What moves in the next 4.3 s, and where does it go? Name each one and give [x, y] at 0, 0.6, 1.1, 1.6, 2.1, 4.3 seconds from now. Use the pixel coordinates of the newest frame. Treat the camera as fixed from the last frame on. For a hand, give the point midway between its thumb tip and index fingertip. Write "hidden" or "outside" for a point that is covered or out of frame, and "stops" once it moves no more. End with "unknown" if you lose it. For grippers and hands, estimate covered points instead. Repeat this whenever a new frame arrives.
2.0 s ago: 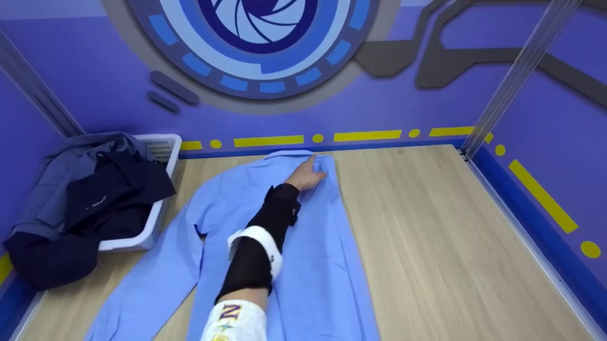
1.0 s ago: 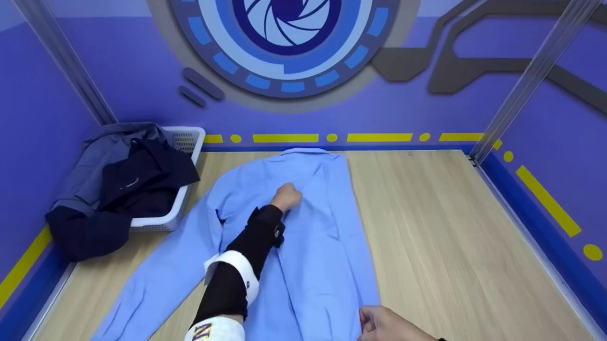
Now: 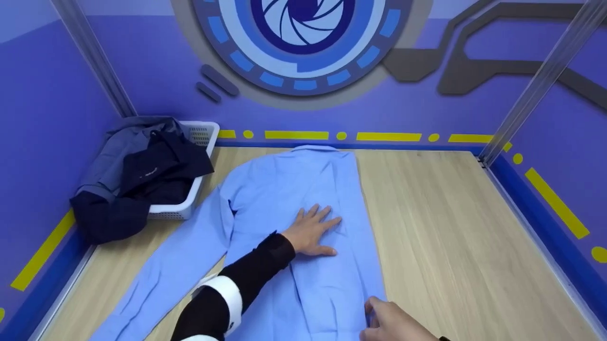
left hand: [341, 239] [256, 242] [163, 279] [234, 242] [325, 278] unknown
right hand: [364, 325] [360, 284] [357, 281] [331, 271] [319, 270] unknown

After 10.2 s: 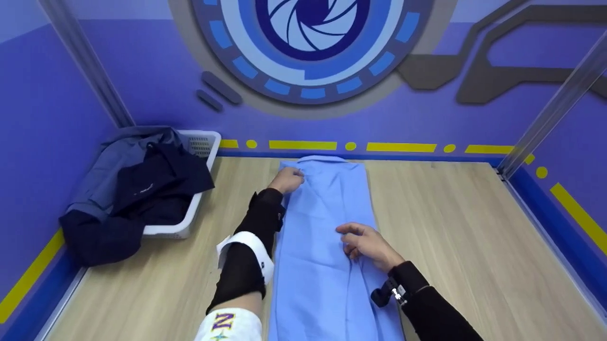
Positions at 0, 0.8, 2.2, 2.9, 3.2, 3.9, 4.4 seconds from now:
light blue button shirt: [327, 251] [326, 250] [330, 275] [331, 279] [332, 282] [332, 283] [333, 290]
left hand: [306, 181] [324, 221] outside outside outside outside [263, 330]
right hand: [342, 239] [338, 269] outside outside outside outside outside

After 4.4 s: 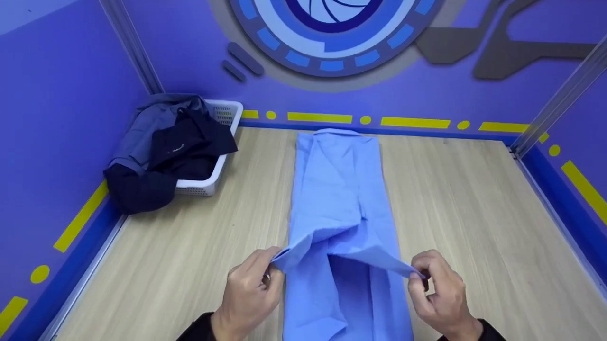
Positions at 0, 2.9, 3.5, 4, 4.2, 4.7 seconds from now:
left hand: [282, 261] outside outside [306, 291] [308, 263] [311, 263]
right hand: [416, 276] [382, 338] outside [397, 301] [395, 274] [383, 279]

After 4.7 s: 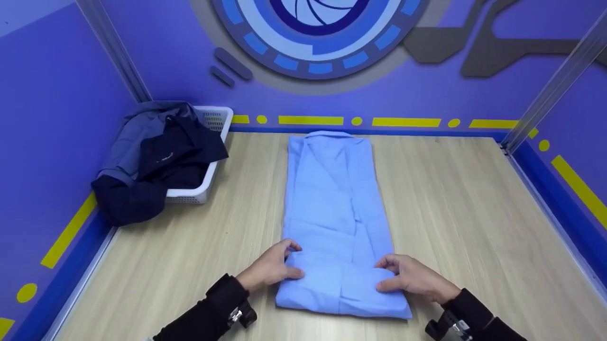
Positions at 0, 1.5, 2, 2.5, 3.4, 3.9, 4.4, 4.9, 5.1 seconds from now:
light blue button shirt: [338, 229] [335, 235] [336, 237] [337, 237] [337, 257] [340, 251] [339, 240] [339, 243] [339, 245]
left hand: [306, 268] [323, 313] [306, 337] [311, 324] outside [292, 257] [299, 234] [299, 248] [296, 249]
right hand: [379, 282] [384, 315] [382, 332] [377, 321] outside [393, 255] [384, 241] [389, 259] [390, 258]

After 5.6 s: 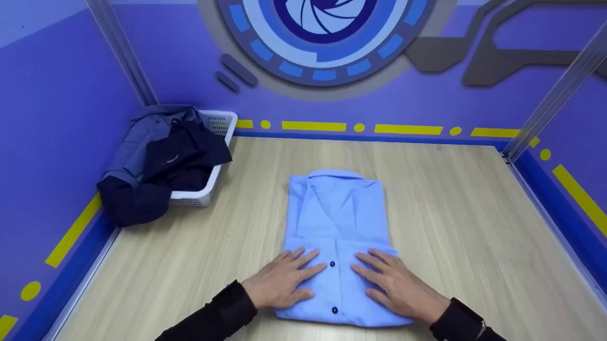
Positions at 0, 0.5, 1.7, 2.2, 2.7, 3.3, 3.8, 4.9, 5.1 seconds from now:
light blue button shirt: [340, 251] [339, 252] [339, 264] [338, 263] [338, 272] [338, 275] [339, 275] [338, 269] [338, 269]
left hand: [323, 279] [306, 311] [302, 331] [298, 316] [295, 331] [304, 314] unknown
right hand: [363, 279] [383, 314] [385, 335] [384, 330] [394, 339] [382, 320] [373, 307] [387, 332] [390, 334]

